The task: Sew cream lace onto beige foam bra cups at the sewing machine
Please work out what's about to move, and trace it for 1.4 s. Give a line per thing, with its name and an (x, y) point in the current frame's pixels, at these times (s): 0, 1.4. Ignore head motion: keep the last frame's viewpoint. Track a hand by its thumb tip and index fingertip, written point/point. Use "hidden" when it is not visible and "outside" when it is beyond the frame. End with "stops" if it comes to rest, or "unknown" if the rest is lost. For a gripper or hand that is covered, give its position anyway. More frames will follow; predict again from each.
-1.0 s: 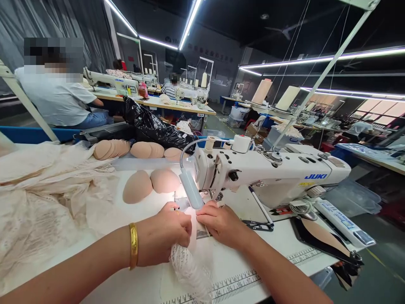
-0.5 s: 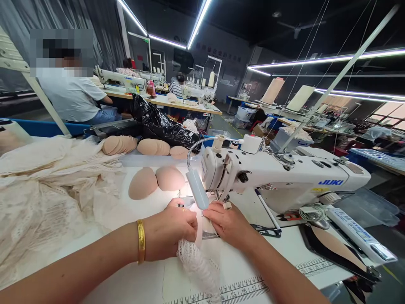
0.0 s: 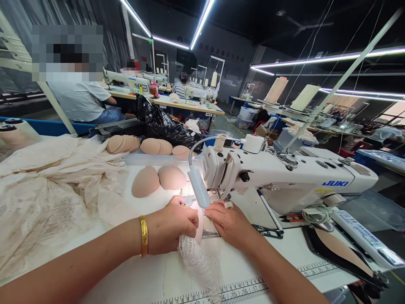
lace-covered beige bra cup: (197, 238) (201, 224)
left hand: (183, 239)/(185, 245) (185, 212)/(185, 224)

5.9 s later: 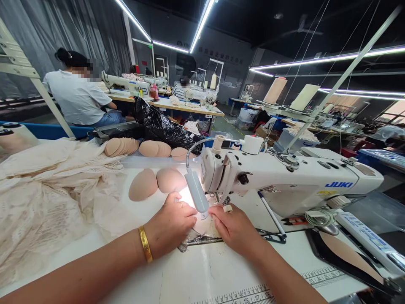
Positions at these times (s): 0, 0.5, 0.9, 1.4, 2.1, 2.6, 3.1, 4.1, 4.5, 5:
lace-covered beige bra cup: (198, 215) (191, 205) (189, 196) (186, 196) (186, 192) stops
cream lace piece with mesh lining: hidden hidden hidden hidden outside outside outside (141, 265) (133, 298) (130, 290)
left hand: (180, 223)/(185, 229) (186, 231)/(189, 240) (188, 218)/(189, 225) (179, 232)/(185, 228) outside outside outside (113, 189)/(115, 192) (104, 260)/(110, 261) (156, 203)/(167, 178)
right hand: (218, 215)/(209, 217) (214, 227)/(207, 235) (214, 222)/(202, 223) (212, 224)/(200, 226) (155, 295)/(136, 290) outside outside/(153, 296) (173, 237)/(180, 229) (180, 241)/(178, 233) (155, 259)/(168, 239)

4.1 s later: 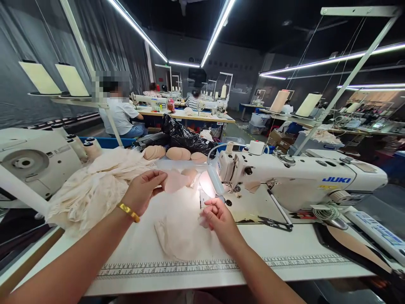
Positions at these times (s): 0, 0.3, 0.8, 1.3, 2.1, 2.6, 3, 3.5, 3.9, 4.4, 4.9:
cream lace piece with mesh lining: (185, 220) (184, 232) (179, 233) (178, 228) (181, 253) (184, 252) (187, 217) (209, 211) (195, 206) (209, 206) (211, 206)
beige foam bra cup: (173, 180) (173, 180) (178, 180) (180, 178) (184, 242) (189, 244) (189, 211) (209, 210) (201, 210) (213, 211) (213, 210)
left hand: (169, 173)/(166, 177) (172, 206)/(169, 213) (185, 190)/(192, 173) (180, 173)/(184, 171) (170, 247)/(161, 247) (182, 258)/(174, 240) (180, 228)/(178, 226) (203, 204)/(203, 211) (199, 183)/(196, 190) (210, 206)/(207, 214) (211, 204)/(213, 209)
right hand: (203, 206)/(205, 206) (208, 205)/(204, 207) (193, 216)/(198, 211) (192, 216)/(197, 211) (193, 230)/(197, 217) unknown

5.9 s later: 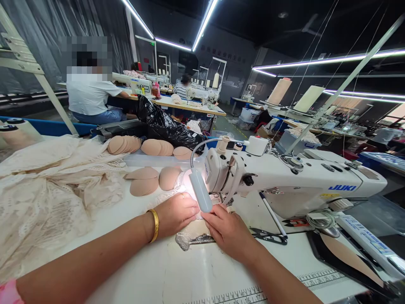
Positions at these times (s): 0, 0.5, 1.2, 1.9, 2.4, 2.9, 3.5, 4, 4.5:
cream lace piece with mesh lining: (195, 213) (194, 213) (187, 229) outside outside outside outside (203, 268) (208, 260)
beige foam bra cup: (197, 213) (196, 213) (189, 228) outside outside outside outside (198, 235) (202, 230)
left hand: (196, 213)/(199, 217) (190, 213)/(200, 217) (179, 229)/(193, 225) outside/(164, 293) (125, 294)/(153, 259) (131, 303)/(159, 268) unknown
right hand: (212, 221)/(202, 220) (214, 222)/(203, 223) (198, 229)/(197, 216) (190, 295)/(179, 250) outside/(192, 240) outside/(198, 243) (201, 278)/(193, 267) (214, 223)/(203, 232) unknown

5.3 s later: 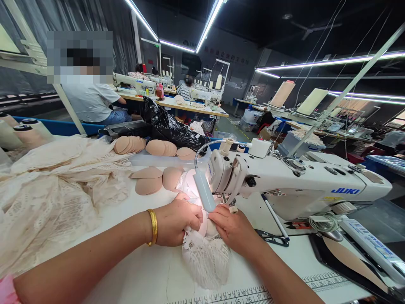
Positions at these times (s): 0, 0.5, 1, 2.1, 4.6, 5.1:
cream lace piece with mesh lining: (205, 249) (203, 246) (203, 231) (197, 212) (195, 205) (195, 205)
beige foam bra cup: (200, 220) (201, 217) (199, 210) (196, 209) stops
left hand: (189, 235)/(191, 241) (177, 233)/(184, 236) unknown
right hand: (218, 217)/(210, 223) (219, 222)/(214, 235) (226, 212)/(217, 212) (216, 218)/(212, 224) (222, 210)/(218, 209) (223, 210)/(219, 211)

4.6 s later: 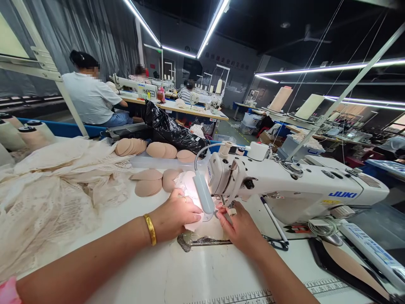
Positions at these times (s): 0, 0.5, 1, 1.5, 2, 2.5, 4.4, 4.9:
cream lace piece with mesh lining: (195, 207) (195, 207) (193, 206) (192, 200) (191, 189) (184, 163) outside hidden
beige foam bra cup: (195, 209) (195, 210) (194, 210) (192, 202) (191, 189) (184, 159) outside hidden
right hand: (221, 212)/(217, 211) (222, 213)/(218, 213) (218, 222)/(210, 221) (216, 227)/(209, 233) (216, 219)/(207, 218) (214, 220)/(207, 217) outside unknown

